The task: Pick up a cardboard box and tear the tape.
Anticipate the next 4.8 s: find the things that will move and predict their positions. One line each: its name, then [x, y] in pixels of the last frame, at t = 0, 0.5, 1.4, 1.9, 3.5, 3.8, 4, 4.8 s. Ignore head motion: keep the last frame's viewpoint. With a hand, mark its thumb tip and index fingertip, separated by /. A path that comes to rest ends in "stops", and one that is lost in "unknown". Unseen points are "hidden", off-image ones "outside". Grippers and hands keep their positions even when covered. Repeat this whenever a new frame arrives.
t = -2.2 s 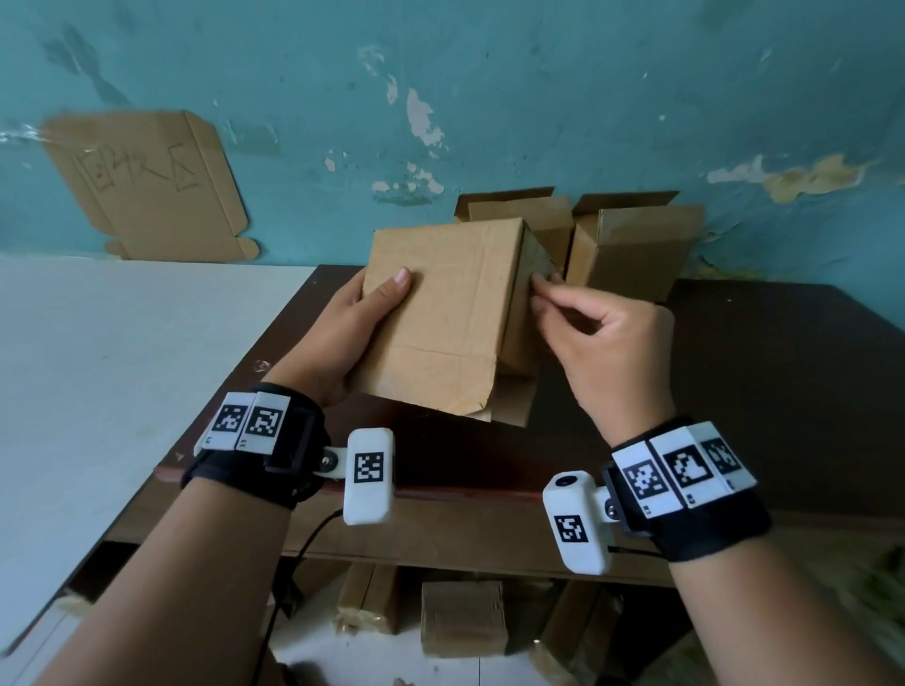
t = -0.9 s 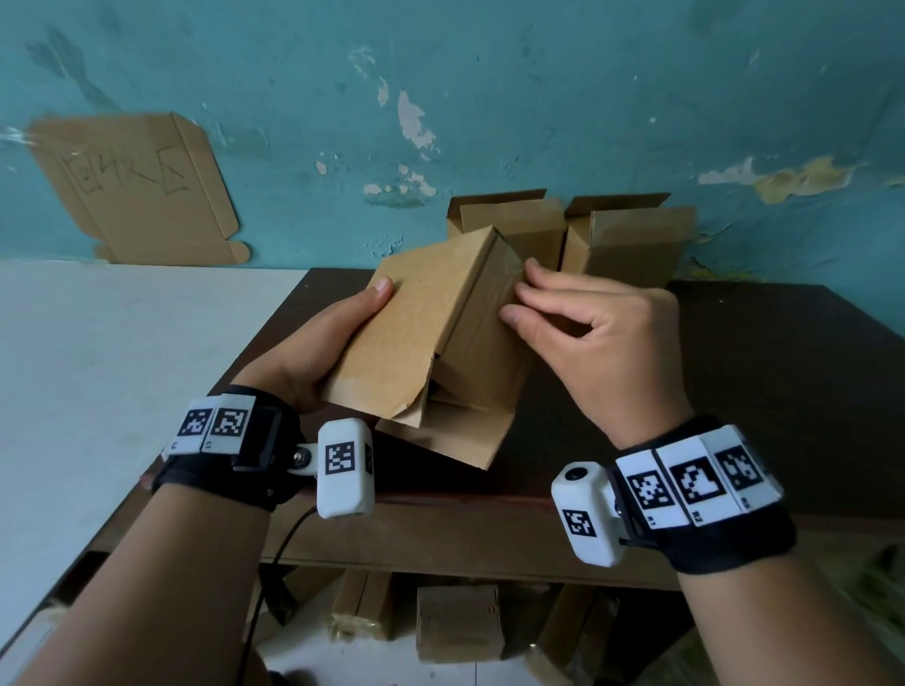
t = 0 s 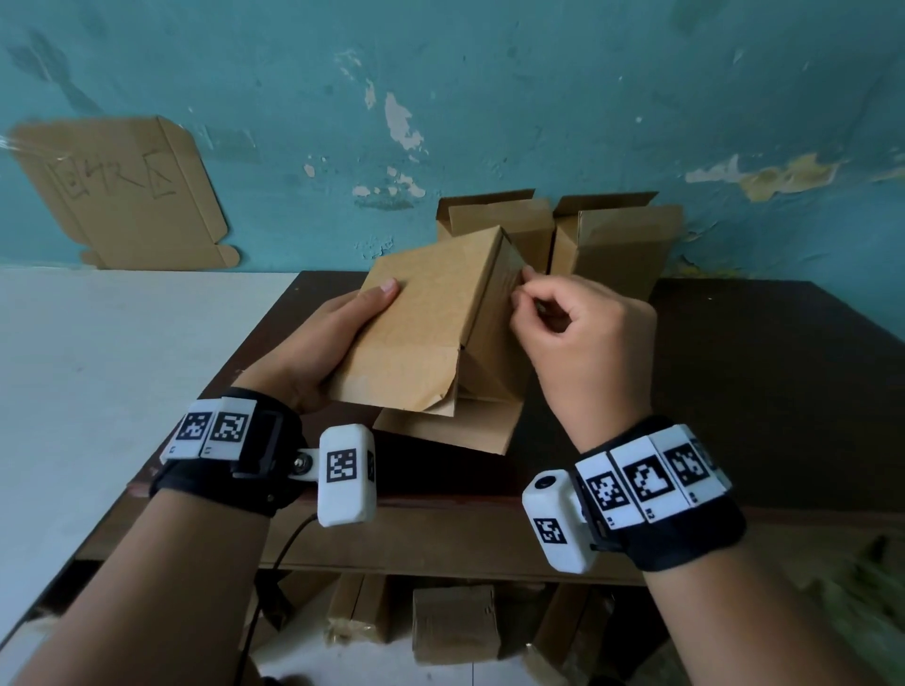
small brown cardboard box: [434, 335] [421, 344] [432, 354] [421, 339] [429, 340] [429, 347] [438, 354] [437, 370]
left hand: [394, 279]/[416, 311] [390, 279]/[403, 309] [382, 284]/[408, 312] [368, 274]/[397, 310] [383, 292]/[406, 329] [382, 303]/[398, 322] [400, 281]/[429, 326] [404, 294]/[419, 348]
right hand: [530, 290]/[524, 295] [510, 306]/[509, 296] [568, 280]/[537, 282] [503, 301]/[518, 264] [491, 281]/[497, 242] [492, 291]/[495, 232] [478, 298]/[495, 243] [488, 318]/[496, 251]

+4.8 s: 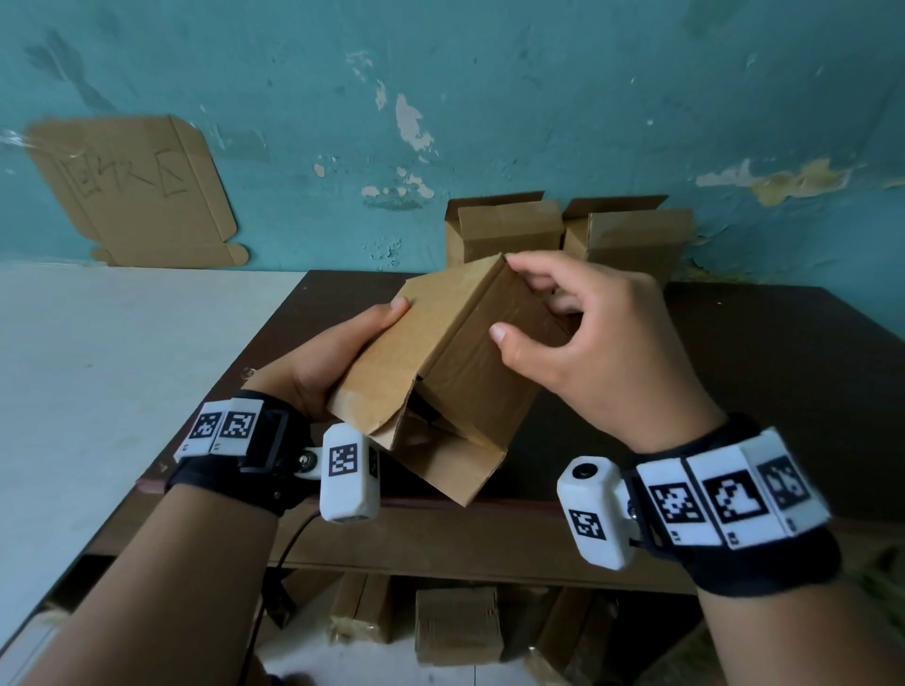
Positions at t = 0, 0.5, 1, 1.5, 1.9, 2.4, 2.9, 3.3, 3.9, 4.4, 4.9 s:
small brown cardboard box: [447, 371] [449, 368] [448, 366] [450, 369] [451, 369] [452, 374] [448, 378] [446, 373] [450, 350] stops
right hand: [502, 319]/[509, 253] [509, 320]/[517, 262] [517, 322]/[521, 252] [526, 321]/[522, 261] [523, 324]/[523, 262] [526, 324]/[532, 279] [549, 309]/[534, 272] [515, 314]/[520, 270] [532, 299]/[535, 263] [511, 331]/[533, 299] [537, 324]/[540, 297]

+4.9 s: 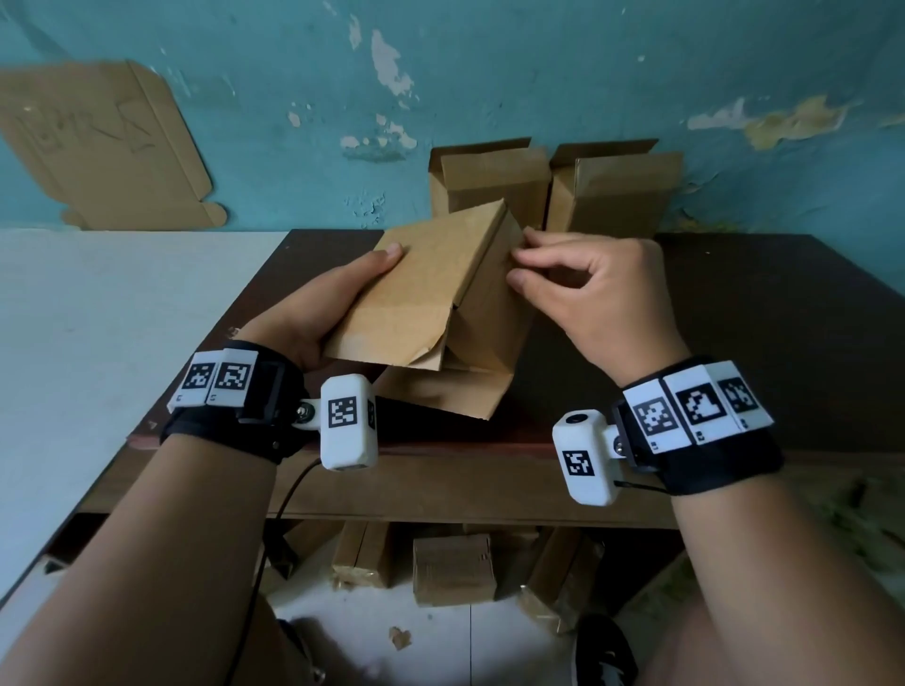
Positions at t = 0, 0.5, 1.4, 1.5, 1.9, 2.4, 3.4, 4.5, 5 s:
small brown cardboard box: [434, 306] [435, 311] [430, 313] [430, 316] [435, 322] [437, 334] [437, 320] [427, 308] [428, 305]
left hand: [400, 246]/[419, 295] [406, 245]/[419, 298] [396, 251]/[412, 299] [399, 251]/[412, 295] [407, 253]/[418, 285] [415, 256]/[423, 287] [415, 252]/[420, 282] [397, 241]/[402, 268] [389, 240]/[403, 263]
right hand: [519, 269]/[523, 242] [521, 270]/[520, 267] [510, 261]/[513, 250] [509, 270]/[516, 244] [511, 281]/[529, 269] [561, 258]/[540, 251] [527, 277]/[524, 280] [551, 263]/[530, 268] [503, 287]/[520, 268]

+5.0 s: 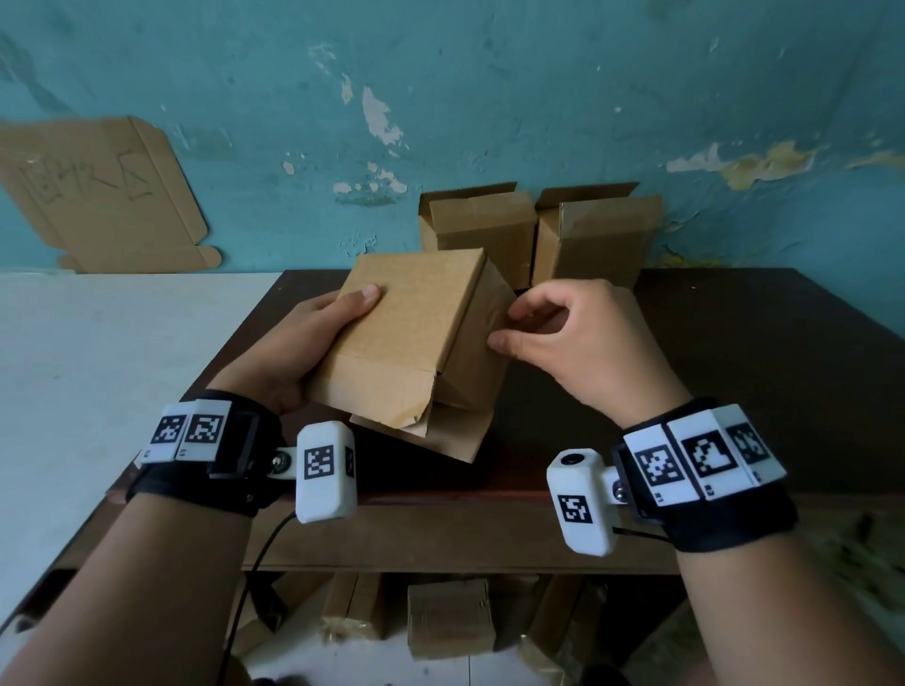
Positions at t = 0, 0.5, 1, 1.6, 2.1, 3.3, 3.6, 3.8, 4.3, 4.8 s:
small brown cardboard box: [416, 349] [417, 346] [418, 347] [415, 347] [420, 354] [427, 373] [420, 338] [415, 324] [415, 320] [407, 343]
scrap of clear tape: hidden hidden hidden hidden hidden [570, 261] [582, 268] [581, 307] [577, 417] [577, 417]
left hand: [375, 287]/[391, 308] [376, 283]/[393, 320] [378, 293]/[395, 338] [376, 293]/[393, 341] [400, 294]/[399, 339] [380, 307]/[410, 337] [365, 286]/[393, 296] [352, 274]/[395, 293] [353, 267]/[394, 293] [360, 277]/[388, 322]
right hand: [489, 333]/[506, 313] [494, 312]/[492, 308] [494, 312]/[492, 315] [493, 310]/[489, 310] [498, 323]/[500, 329] [582, 260]/[571, 268] [593, 281]/[579, 261] [599, 272]/[570, 292] [495, 300]/[509, 238] [492, 304]/[491, 288]

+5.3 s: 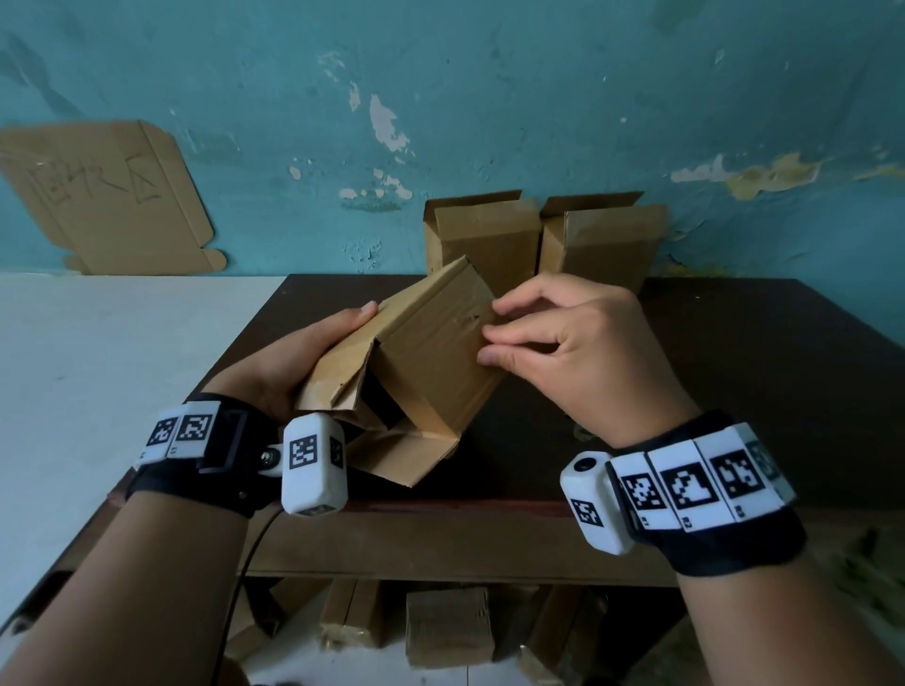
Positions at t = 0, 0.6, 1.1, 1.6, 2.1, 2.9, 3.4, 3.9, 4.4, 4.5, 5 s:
small brown cardboard box: [406, 368] [403, 376] [400, 365] [410, 377] [414, 386] [424, 377] [422, 359] [430, 357] [418, 347] [420, 348] [430, 344]
left hand: [381, 303]/[395, 350] [393, 329]/[407, 351] [393, 339]/[398, 364] [397, 316]/[396, 371] [397, 317]/[395, 374] [393, 301]/[407, 330] [394, 294]/[401, 301] [415, 296]/[413, 297] [391, 286]/[395, 287] [396, 288]/[396, 288] [414, 295]/[409, 273]
right hand: [487, 347]/[486, 325] [480, 345]/[478, 340] [479, 323]/[479, 329] [485, 309]/[492, 300] [478, 317]/[486, 310] [533, 303]/[516, 310] [526, 300]/[512, 305] [538, 309]/[523, 306] [531, 303]/[522, 291] [529, 303]/[523, 292] [539, 316]/[533, 319]

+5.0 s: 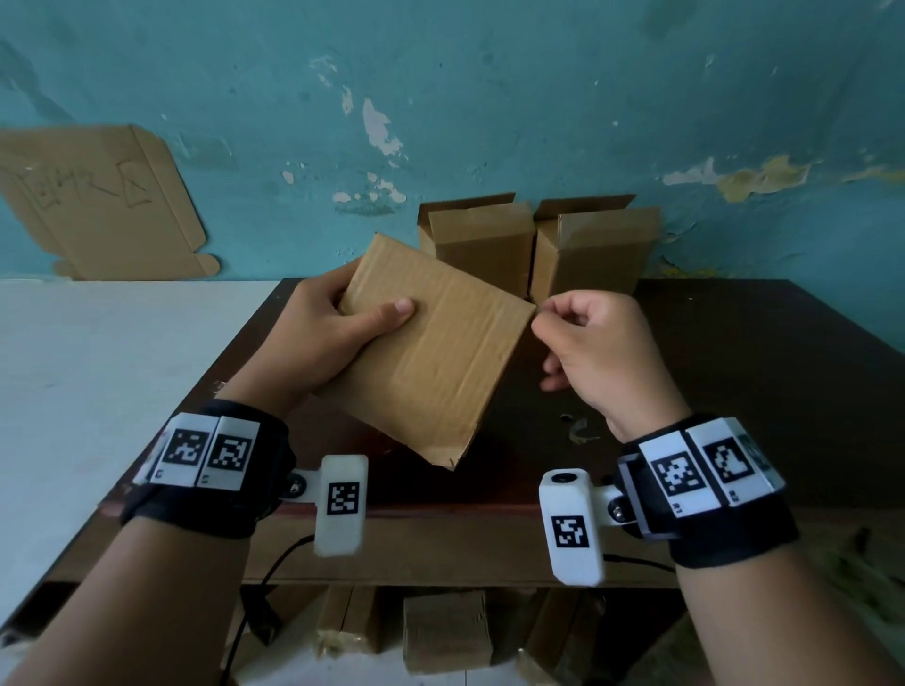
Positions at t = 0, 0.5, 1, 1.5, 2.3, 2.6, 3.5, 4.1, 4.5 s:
left hand: [408, 299]/[403, 277] [404, 304]/[401, 275] [395, 306]/[400, 300] [394, 302]/[389, 276] [388, 301]/[388, 276] [396, 306]/[392, 280] [397, 312]/[389, 292] [387, 308]/[385, 284] [388, 311]/[384, 282]
right hand: [534, 320]/[527, 322] [528, 321]/[520, 335] [529, 310]/[518, 318] [520, 320]/[516, 316] stops

